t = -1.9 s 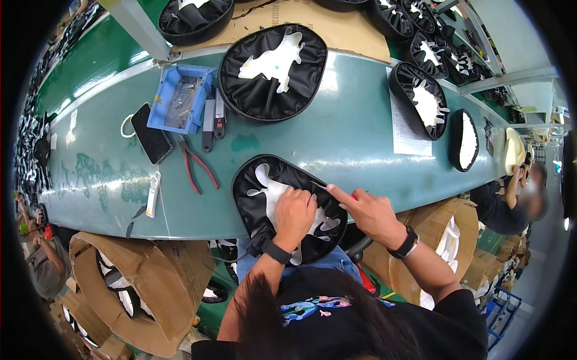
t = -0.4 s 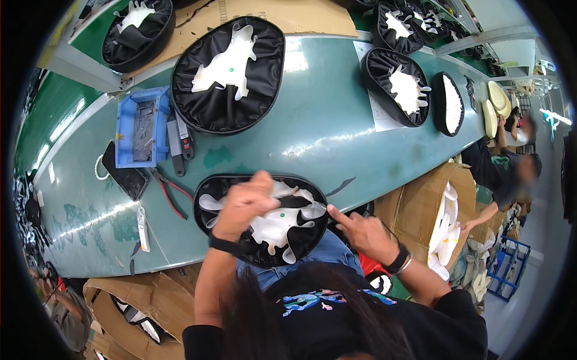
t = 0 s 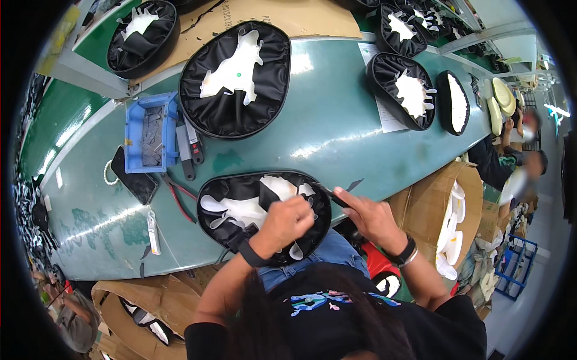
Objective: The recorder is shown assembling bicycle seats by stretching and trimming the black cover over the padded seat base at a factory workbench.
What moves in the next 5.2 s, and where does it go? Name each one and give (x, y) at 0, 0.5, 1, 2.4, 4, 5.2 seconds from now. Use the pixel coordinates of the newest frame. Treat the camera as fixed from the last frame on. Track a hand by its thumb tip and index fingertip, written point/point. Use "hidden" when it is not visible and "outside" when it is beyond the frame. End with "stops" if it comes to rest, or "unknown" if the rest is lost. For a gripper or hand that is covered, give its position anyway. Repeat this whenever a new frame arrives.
red utility knife: (337, 198) (333, 206) (330, 205) (328, 219) (323, 255) (325, 200)
black bicycle seat with white base: (263, 218) (261, 214) (260, 213) (259, 212) (270, 220) (291, 229)
black and white cover offcut: hidden hidden hidden hidden (190, 212) (318, 237)
left hand: (310, 214)/(300, 217) (318, 206)/(305, 198) (309, 205)/(294, 203) (305, 217)/(298, 202) (125, 192)/(136, 196) (310, 219)/(298, 226)
right hand: (348, 209)/(340, 186) (342, 219)/(335, 196) (333, 219)/(329, 195) (330, 236)/(334, 211) (322, 275)/(329, 251) (345, 209)/(323, 196)

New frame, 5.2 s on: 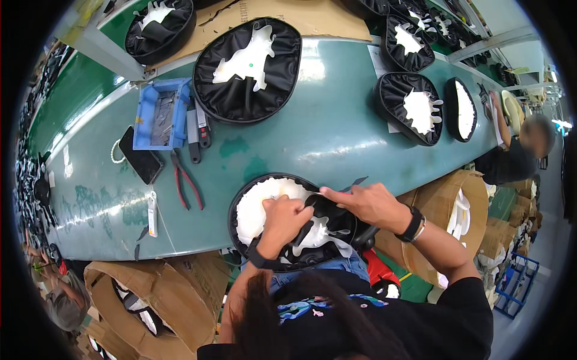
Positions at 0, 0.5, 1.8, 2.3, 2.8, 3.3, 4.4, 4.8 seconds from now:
red utility knife: (326, 193) (349, 202) (332, 175) (307, 168) (329, 212) (330, 189) (410, 142) (364, 186)
black bicycle seat with white base: (290, 222) (285, 216) (285, 221) (295, 233) (301, 233) (268, 213) (180, 305) (154, 332)
black bicycle seat with white base: (410, 109) (410, 109) (410, 109) (410, 109) (410, 109) (410, 109) (419, 112) (316, 190)
black and white cover offcut: (317, 232) (324, 233) (287, 195) (280, 203) (251, 183) (207, 273) hidden hidden
left hand: (310, 213)/(298, 220) (334, 206)/(326, 205) (281, 169)/(269, 176) (293, 178)/(284, 177) (217, 201)/(211, 198) (196, 287)/(194, 292) (209, 252)/(215, 250) (252, 205)/(250, 191)
right hand: (346, 204)/(325, 189) (363, 220)/(352, 199) (346, 191)/(331, 170) (329, 184)/(310, 162) (331, 234)/(329, 204) (310, 211)/(328, 187) (410, 129)/(412, 127) (358, 194)/(360, 179)

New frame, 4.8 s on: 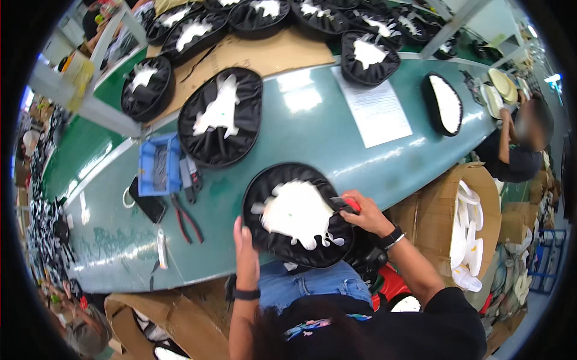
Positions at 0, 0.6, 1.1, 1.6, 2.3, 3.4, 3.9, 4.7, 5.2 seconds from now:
red utility knife: (348, 203) (310, 212) (302, 213) (308, 223) (323, 227) (311, 203) (305, 213) (305, 211) (294, 198)
black bicycle seat with white base: (298, 214) (269, 244) (268, 243) (258, 243) (251, 244) (251, 234) (240, 230) (252, 233) (250, 246)
left hand: (243, 233)/(243, 222) (291, 216)/(277, 213) (289, 216)/(284, 222) (277, 224)/(273, 224) (313, 241)/(297, 236) (242, 205)/(233, 212) (257, 192)/(246, 196) (214, 235)/(213, 229) (293, 228)/(284, 227)
right hand: (342, 212)/(343, 198) (311, 224)/(315, 208) (319, 224)/(307, 204) (335, 235)/(308, 220) (345, 236)/(321, 221) (327, 211)/(310, 192) (317, 228)/(304, 202) (299, 230)/(309, 196) (299, 210)/(288, 186)

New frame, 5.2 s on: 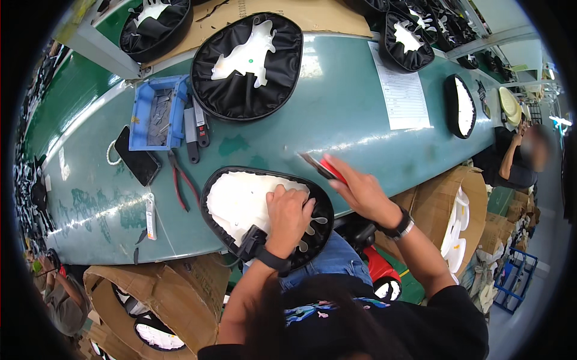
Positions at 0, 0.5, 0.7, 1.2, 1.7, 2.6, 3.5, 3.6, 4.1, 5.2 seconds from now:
red utility knife: (326, 169) (337, 227) (328, 200) (324, 170) (333, 185) (315, 168) (329, 235) (328, 239) (316, 141) (293, 184)
black bicycle seat with white base: (267, 219) (263, 216) (255, 210) (257, 195) (261, 186) (275, 211) (273, 199) (275, 201) (272, 192) (184, 255)
left hand: (313, 202)/(303, 199) (273, 213)/(264, 221) (294, 184)/(289, 188) (309, 169)/(295, 172) (311, 174)/(302, 169) (279, 173)/(270, 172) (117, 204)/(128, 207) (117, 207)/(123, 208) (304, 208)/(300, 191) (184, 290)/(187, 276)
right hand: (329, 184)/(323, 155) (346, 241)/(334, 217) (341, 218)/(331, 195) (335, 188)/(324, 162) (340, 202)/(336, 174) (340, 175)/(314, 161) (331, 253)/(336, 223) (327, 257)/(335, 228) (318, 170)/(320, 134) (282, 196)/(282, 187)

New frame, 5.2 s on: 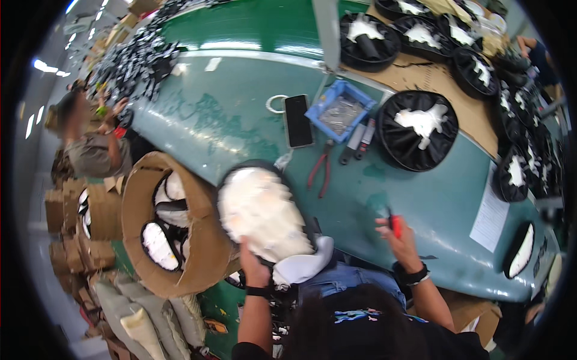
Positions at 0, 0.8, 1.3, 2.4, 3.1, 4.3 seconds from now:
red utility knife: (395, 225) (499, 210) (435, 274) (410, 240) (415, 251) (419, 257)
black bicycle seat with white base: (512, 173) (513, 181) (427, 228) (377, 248) (381, 246) (376, 233)
right hand: (383, 228)/(385, 223) (502, 197)/(501, 205) (427, 271)/(433, 262) (416, 259)/(417, 237) (424, 268)/(418, 248) (417, 274)/(425, 255)

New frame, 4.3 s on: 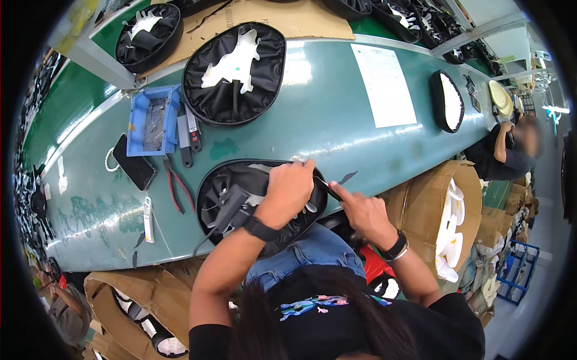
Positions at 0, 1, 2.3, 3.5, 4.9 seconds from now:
red utility knife: (332, 191) (309, 163) (284, 157) (318, 166) (297, 158)
black bicycle seat with white base: (261, 209) (272, 207) (269, 206) (258, 195) (271, 205)
left hand: (307, 178)/(302, 172) (251, 173)/(243, 179) (216, 220)/(216, 222) (296, 168)/(288, 167) (259, 165)/(257, 160)
right hand: (344, 206)/(336, 184) (326, 172)/(309, 156) (289, 181)/(284, 148) (332, 184)/(320, 161) (318, 167)/(294, 154)

